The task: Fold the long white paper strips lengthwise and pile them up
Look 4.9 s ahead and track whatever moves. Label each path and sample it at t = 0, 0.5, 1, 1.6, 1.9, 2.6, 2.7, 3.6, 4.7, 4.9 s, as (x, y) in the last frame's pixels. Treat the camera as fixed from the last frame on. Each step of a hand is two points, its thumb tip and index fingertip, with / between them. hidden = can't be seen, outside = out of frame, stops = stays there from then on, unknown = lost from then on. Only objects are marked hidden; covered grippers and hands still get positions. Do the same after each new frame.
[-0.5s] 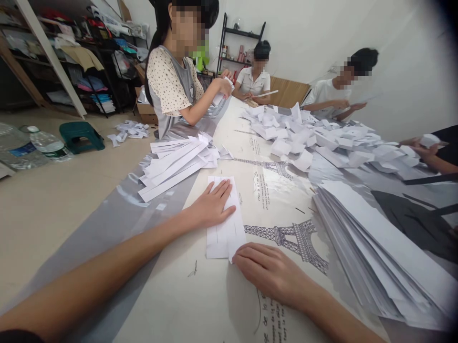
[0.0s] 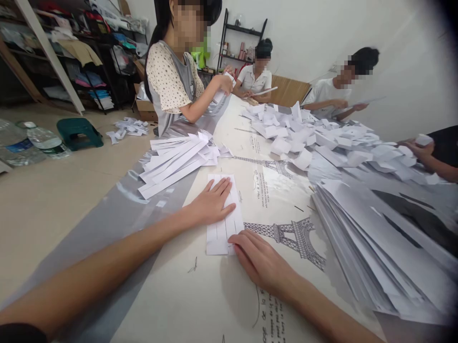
folded white paper strip: (234, 219) (234, 220) (235, 220) (235, 221) (235, 220) (235, 219) (238, 218) (238, 214) (240, 212) (240, 205)
left hand: (236, 205)/(234, 185) (236, 206)/(235, 183) (236, 205)/(235, 184) (236, 205)/(236, 183) (236, 206)/(235, 183) (235, 203)/(237, 185) (235, 200)/(238, 187) (229, 263)/(231, 245) (225, 248)/(233, 249) (221, 242)/(239, 227)
right hand: (240, 248)/(231, 249) (237, 257)/(233, 262) (235, 249)/(233, 243) (241, 253)/(234, 259) (243, 278)/(230, 257) (246, 270)/(232, 255) (249, 263)/(233, 254) (249, 258)/(233, 259) (255, 256)/(236, 248) (265, 245)/(247, 231)

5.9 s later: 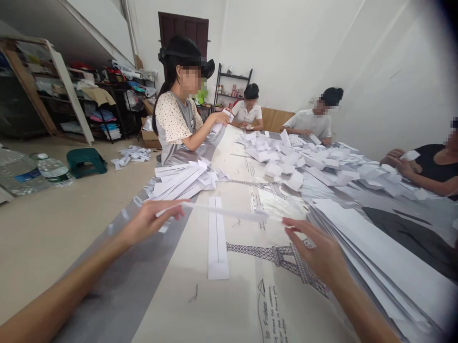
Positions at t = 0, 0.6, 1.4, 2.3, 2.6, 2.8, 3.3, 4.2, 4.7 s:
folded white paper strip: (218, 212) (182, 200) (192, 202) (192, 202) (192, 202) (192, 202) (192, 202) (192, 202) hidden
long white paper sheet: hidden (358, 242) (344, 221) (254, 271) (256, 271) (255, 270) (244, 268) (244, 260) (244, 260)
left hand: (176, 208)/(184, 209) (163, 200)/(171, 196) (174, 207)/(177, 188) (229, 260)/(238, 239) (235, 258)/(243, 240) (236, 259)/(241, 242) (226, 245)/(235, 233) (228, 246)/(232, 226) (231, 251)/(239, 230)
right hand: (293, 232)/(287, 222) (347, 235)/(352, 236) (360, 228)/(359, 215) (258, 237)/(253, 228) (255, 246)/(252, 232) (252, 257)/(242, 241) (245, 276)/(230, 250) (248, 273)/(234, 244) (249, 275)/(232, 248)

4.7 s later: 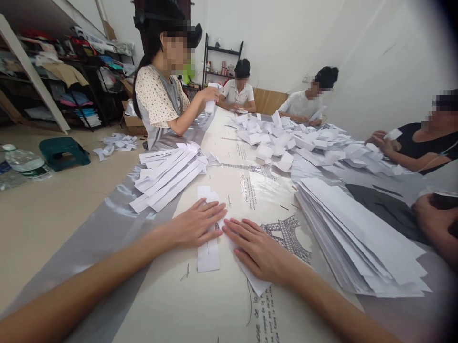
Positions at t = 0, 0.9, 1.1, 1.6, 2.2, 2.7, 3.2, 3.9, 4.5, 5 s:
long white paper sheet: (233, 238) (230, 226) (231, 229) (232, 233) (237, 233) (240, 247) (240, 242) (237, 245) (239, 249) (234, 253)
left hand: (221, 231)/(229, 211) (218, 224)/(222, 198) (218, 224)/(222, 198) (223, 237)/(219, 217) (221, 222)/(220, 223) (227, 233)/(229, 222) (222, 224)/(218, 222) (216, 215)/(220, 208) (228, 240)/(222, 212) (224, 230)/(214, 207)
right hand: (238, 251)/(221, 228) (244, 246)/(231, 236) (259, 272)/(245, 253) (243, 245)/(236, 242) (246, 233)/(247, 246) (243, 237)/(244, 247) (249, 237)/(250, 248) (248, 240)/(251, 250) (247, 245)/(234, 239) (239, 254)/(225, 237)

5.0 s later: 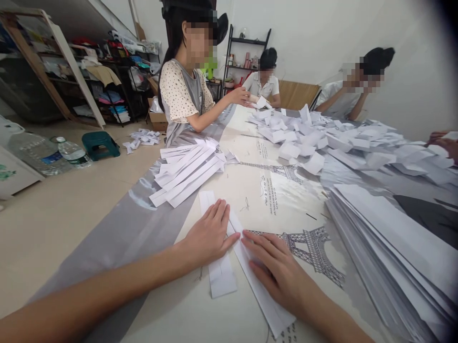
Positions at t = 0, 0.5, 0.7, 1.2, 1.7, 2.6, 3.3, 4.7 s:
folded white paper strip with centre seam: (217, 244) (221, 242) (219, 234) (223, 236) stops
long white paper sheet: (250, 261) (248, 259) (247, 249) stops
left hand: (240, 234)/(231, 208) (243, 229)/(232, 201) (244, 225)/(236, 198) (246, 226)/(241, 208) (251, 229)/(240, 207) (256, 238)/(237, 203) (257, 241)/(237, 203) (255, 237)/(238, 203)
right hand: (256, 262)/(242, 242) (255, 256)/(241, 237) (256, 253)/(243, 239) (263, 252)/(270, 264) (265, 254)/(279, 273) (268, 258)/(282, 272) (280, 268)/(292, 286) (265, 256)/(254, 257)

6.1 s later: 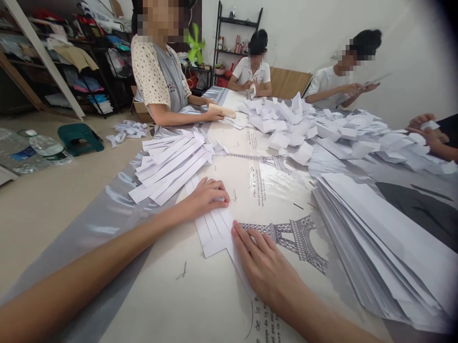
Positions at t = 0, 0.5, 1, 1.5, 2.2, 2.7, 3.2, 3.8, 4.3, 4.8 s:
folded white paper strip with centre seam: (206, 225) (206, 225) (206, 225) (206, 225) (206, 225) (206, 225) (206, 225) (206, 225) (206, 225) (205, 237)
long white paper sheet: (232, 236) (233, 238) (230, 233) (229, 231) (231, 233) (230, 232) (231, 236) (232, 235) (237, 236) (241, 238)
left hand: (229, 203)/(225, 207) (233, 226)/(229, 204) (225, 210)/(223, 206) (220, 213)/(219, 210) (225, 211)/(221, 213) (222, 209)/(218, 214) (229, 221)/(216, 215) (214, 208)/(211, 211) (208, 204)/(216, 203) (211, 212)/(208, 219)
right hand: (251, 254)/(235, 232) (252, 254)/(234, 231) (251, 255)/(232, 233) (262, 250)/(233, 234) (254, 249)/(231, 234) (255, 252)/(230, 232) (253, 251)/(228, 232) (254, 253)/(235, 249) (255, 241)/(247, 239) (265, 239)/(272, 253)

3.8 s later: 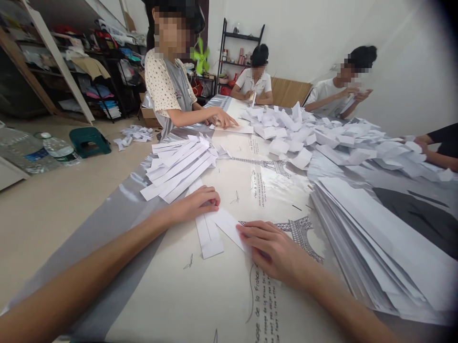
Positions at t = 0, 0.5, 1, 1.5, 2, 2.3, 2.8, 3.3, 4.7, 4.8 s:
long white paper sheet: (235, 231) (239, 232) (243, 233) (242, 223) (244, 224) (247, 226) (244, 232) (242, 227) stops
left hand: (218, 206)/(216, 209) (213, 202)/(220, 202) (216, 209)/(213, 215) (210, 201)/(216, 208) (227, 215)/(218, 215) (227, 210)/(230, 203) (224, 211)/(229, 215) (217, 214)/(226, 218) (223, 215)/(226, 218) (227, 224)/(229, 218)
right hand: (255, 247)/(238, 243) (256, 237)/(249, 235) (265, 236)/(271, 248) (261, 239)/(247, 237) (260, 233)/(256, 222) (264, 231)/(262, 232) (263, 239)/(244, 231) (265, 246)/(239, 236) (271, 250)/(242, 238) (269, 249)/(242, 237)

